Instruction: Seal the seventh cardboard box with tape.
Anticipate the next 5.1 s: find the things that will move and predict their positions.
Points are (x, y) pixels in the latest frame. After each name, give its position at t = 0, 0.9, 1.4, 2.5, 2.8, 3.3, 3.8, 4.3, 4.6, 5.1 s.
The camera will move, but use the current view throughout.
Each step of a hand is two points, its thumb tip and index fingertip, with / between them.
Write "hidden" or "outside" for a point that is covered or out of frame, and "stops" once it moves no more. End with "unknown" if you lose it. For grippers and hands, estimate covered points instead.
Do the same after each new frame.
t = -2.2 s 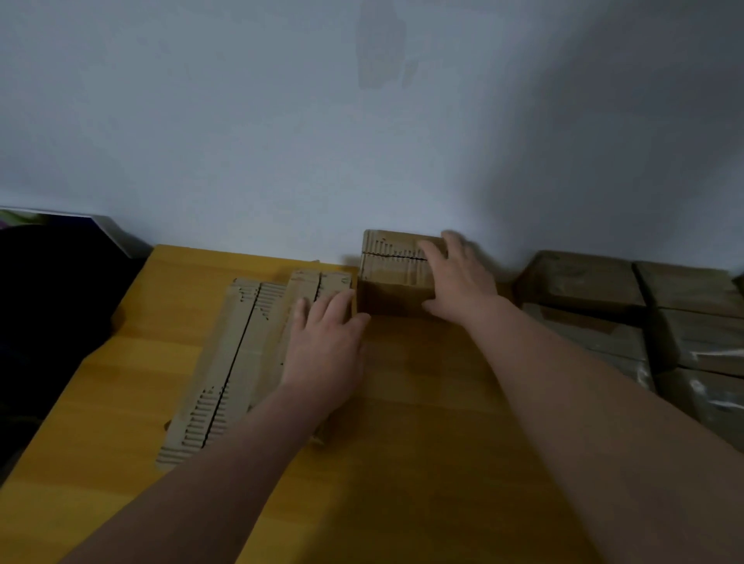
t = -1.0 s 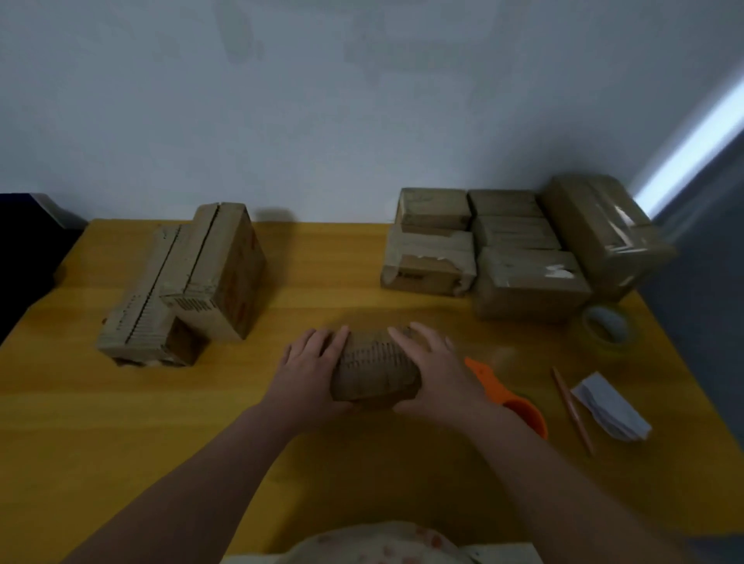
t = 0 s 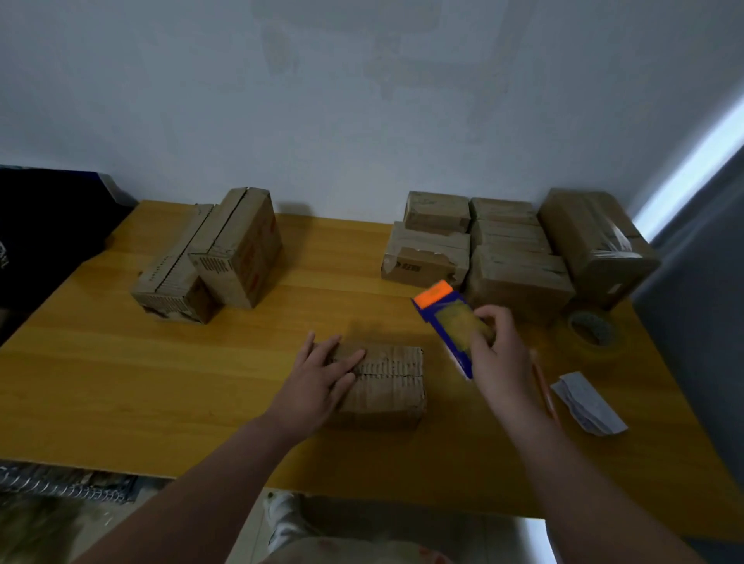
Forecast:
small cardboard box: (373, 384) (359, 392) (359, 392) (359, 392) (359, 392) (361, 398) (363, 393) (376, 391) (372, 377) (364, 364)
orange and blue tape dispenser: (456, 328) (384, 331) (383, 336) (397, 359) (389, 358) (381, 359) (385, 353) (387, 354) (441, 352) (438, 365)
left hand: (358, 369)/(362, 346) (314, 329)/(311, 319) (332, 330)/(337, 341) (301, 355)/(305, 372) (293, 352)/(299, 368) (305, 363)/(312, 382) (346, 385)/(330, 344) (368, 407)/(332, 326) (366, 407)/(335, 326) (348, 386)/(333, 316)
right hand: (470, 324)/(472, 310) (393, 366)/(393, 303) (399, 377)/(389, 313) (415, 381)/(391, 324) (403, 383)/(383, 323) (396, 379)/(377, 323) (395, 379)/(383, 319) (398, 381)/(384, 319) (457, 378)/(431, 321) (450, 389)/(436, 326)

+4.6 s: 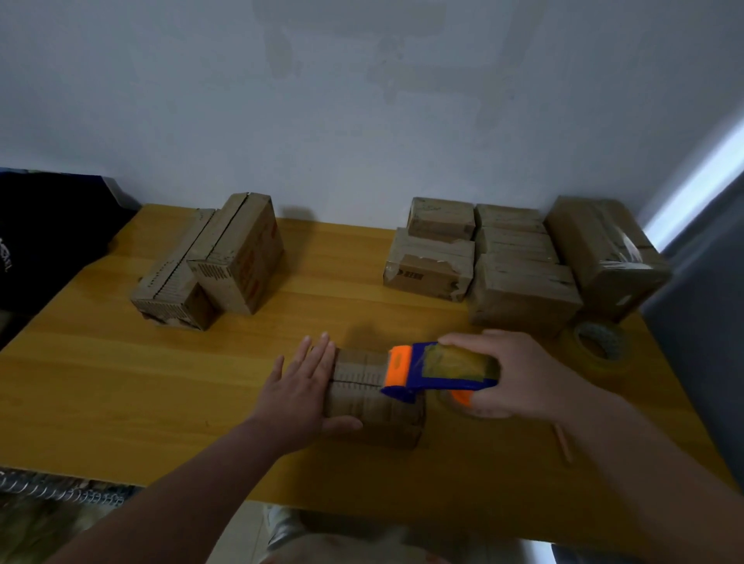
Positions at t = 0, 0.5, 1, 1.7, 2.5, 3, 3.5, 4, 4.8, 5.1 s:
small cardboard box: (367, 397) (360, 383) (346, 374) (339, 363) (322, 353) (323, 354) (319, 354) (316, 355) (324, 353) (325, 343)
orange and blue tape dispenser: (442, 370) (438, 382) (433, 382) (431, 386) (414, 388) (452, 400) (414, 383) (424, 392) (448, 426) (445, 384)
left hand: (363, 425)/(333, 337) (345, 401)/(331, 327) (393, 428)/(378, 345) (364, 413)/(361, 338) (370, 409)/(367, 342) (365, 408)/(365, 342) (367, 405)/(370, 342) (364, 406)/(370, 344) (352, 398)/(370, 346) (382, 365)/(374, 325)
right hand: (458, 395)/(432, 335) (451, 406)/(437, 340) (445, 407)/(437, 340) (444, 419)/(438, 347) (425, 418)/(421, 352) (457, 428)/(450, 358) (417, 394)/(399, 350) (427, 393)/(406, 358) (442, 417)/(448, 394) (426, 376)/(460, 348)

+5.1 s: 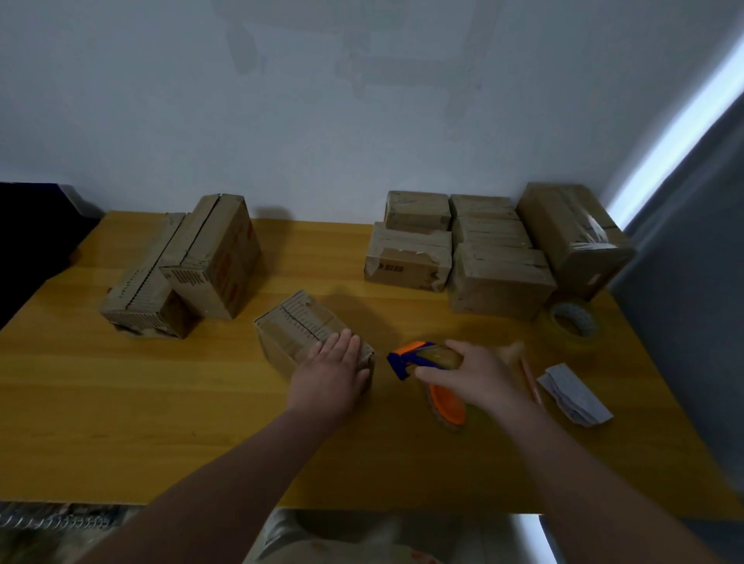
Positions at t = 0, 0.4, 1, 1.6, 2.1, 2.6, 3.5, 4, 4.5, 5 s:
small cardboard box: (310, 341) (309, 339) (329, 337) (331, 337) (345, 340) (333, 339) stops
orange and blue tape dispenser: (431, 372) (441, 390) (444, 386) (442, 379) (434, 338) (399, 344) (380, 372) (425, 375) (427, 375) (408, 378)
left hand: (368, 358)/(358, 320) (365, 367)/(358, 324) (366, 371)/(351, 318) (341, 380)/(356, 323) (354, 381)/(350, 316) (336, 336)/(344, 341) (306, 360)/(305, 367) (283, 354)/(273, 373) (289, 356)/(283, 374) (298, 360)/(297, 377)
right hand: (413, 366)/(444, 336) (429, 395)/(458, 364) (440, 404)/(460, 388) (434, 400)/(452, 383) (441, 376)/(442, 327) (405, 391)/(402, 322) (400, 423)/(386, 344) (438, 413)/(424, 353) (432, 410)/(423, 355) (421, 411)/(409, 366)

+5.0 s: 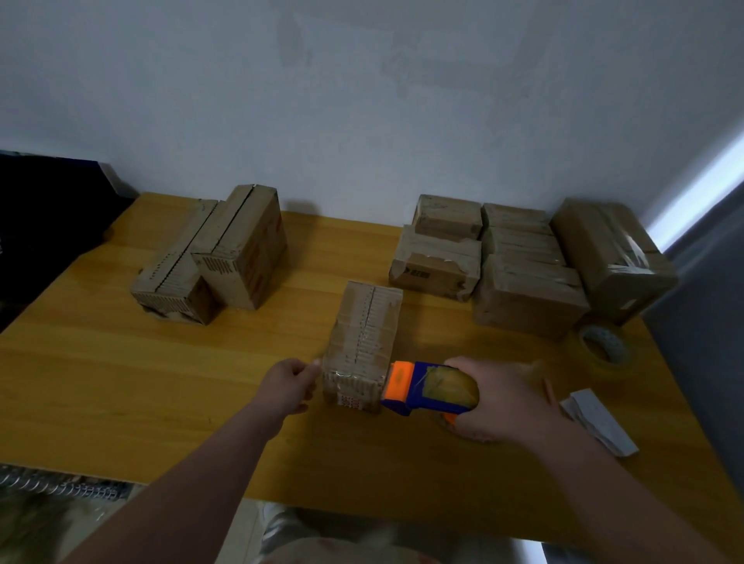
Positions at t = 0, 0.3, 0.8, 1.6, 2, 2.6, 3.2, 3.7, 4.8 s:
small cardboard box: (363, 344) (363, 344) (363, 345) (370, 349) (371, 347) (362, 341) (366, 347) (365, 350) (383, 423)
orange and blue tape dispenser: (432, 390) (430, 391) (424, 404) (475, 406) (442, 408) (425, 407) (434, 428) (448, 412) (463, 415)
left hand: (320, 360)/(318, 377) (314, 356)/(313, 360) (352, 399)/(363, 336) (349, 397)/(370, 337) (353, 394)/(371, 337) (349, 383)/(370, 333) (344, 381)/(371, 334) (345, 371)/(372, 334) (376, 363)/(371, 369)
right hand: (444, 425)/(434, 378) (443, 427)/(432, 379) (427, 432)/(426, 385) (476, 436)/(460, 377) (446, 434)/(435, 394) (431, 414)/(425, 402) (432, 417)/(447, 406) (426, 402)/(451, 381) (421, 376)/(413, 351)

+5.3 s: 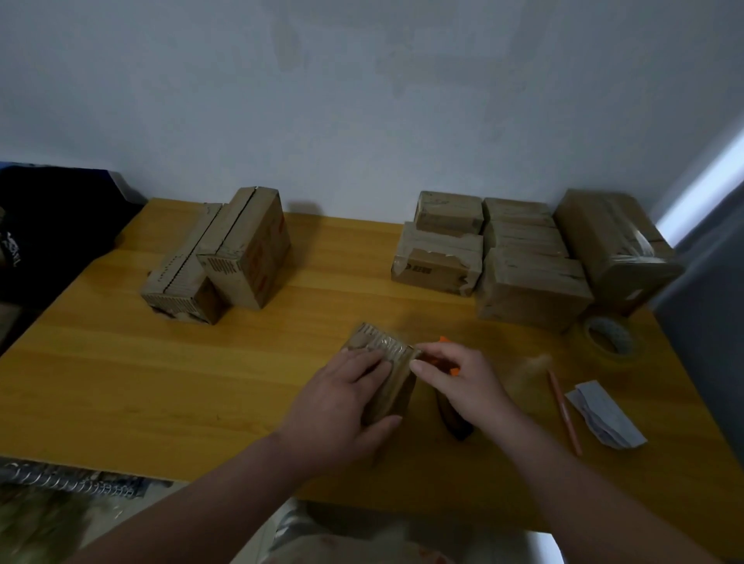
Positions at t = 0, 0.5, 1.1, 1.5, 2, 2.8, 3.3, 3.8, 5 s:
small cardboard box: (377, 384) (381, 384) (383, 386) (372, 393) (372, 395) (384, 388) (394, 384) (389, 385) (399, 397)
left hand: (399, 418)/(386, 367) (391, 420)/(382, 369) (385, 385)/(385, 369) (375, 362)/(349, 308) (379, 362)/(381, 325) (382, 373)/(381, 372) (389, 406)/(387, 357) (388, 424)/(385, 362) (390, 419)/(384, 358)
right hand: (409, 362)/(409, 344) (394, 350)/(398, 347) (430, 316)/(425, 339) (379, 368)/(388, 321) (376, 368)/(387, 321) (381, 314)/(407, 333) (413, 364)/(425, 313) (401, 420)/(394, 314) (419, 419)/(407, 358)

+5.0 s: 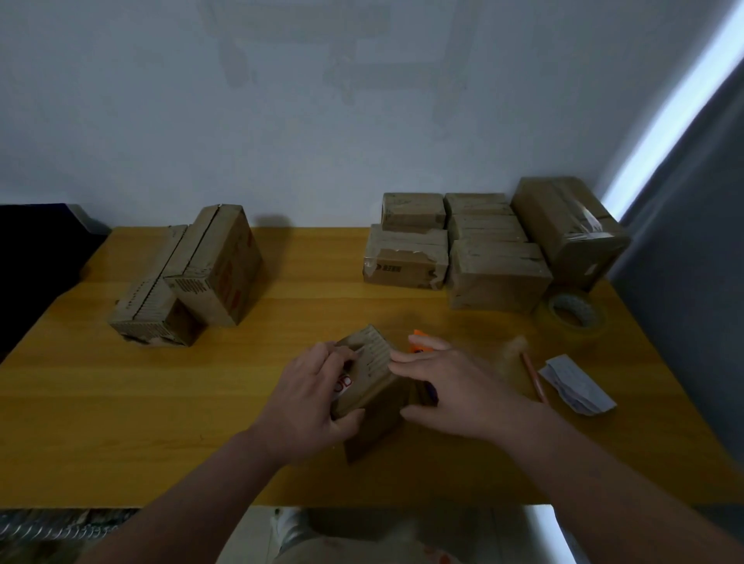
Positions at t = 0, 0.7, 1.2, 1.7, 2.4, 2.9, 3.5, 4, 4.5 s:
small cardboard box: (371, 390) (331, 370) (318, 366) (311, 362) (325, 355) (298, 387) stops
orange and blue tape dispenser: (430, 378) (434, 366) (412, 362) (390, 360) (395, 348) (356, 370) (331, 386) (372, 386) (393, 395)
left hand: (366, 412)/(356, 355) (327, 367)/(290, 309) (282, 380)/(289, 330) (322, 357)/(291, 318) (323, 353)/(326, 318) (324, 343)/(330, 349) (303, 364)/(311, 359) (266, 346)/(263, 351) (292, 365)/(283, 385)
right hand: (394, 408)/(377, 352) (431, 402)/(432, 371) (423, 362)/(425, 346) (428, 357)/(419, 340) (411, 372)/(424, 324) (397, 393)/(390, 337) (378, 401)/(370, 329) (414, 395)/(391, 320) (426, 404)/(404, 334)

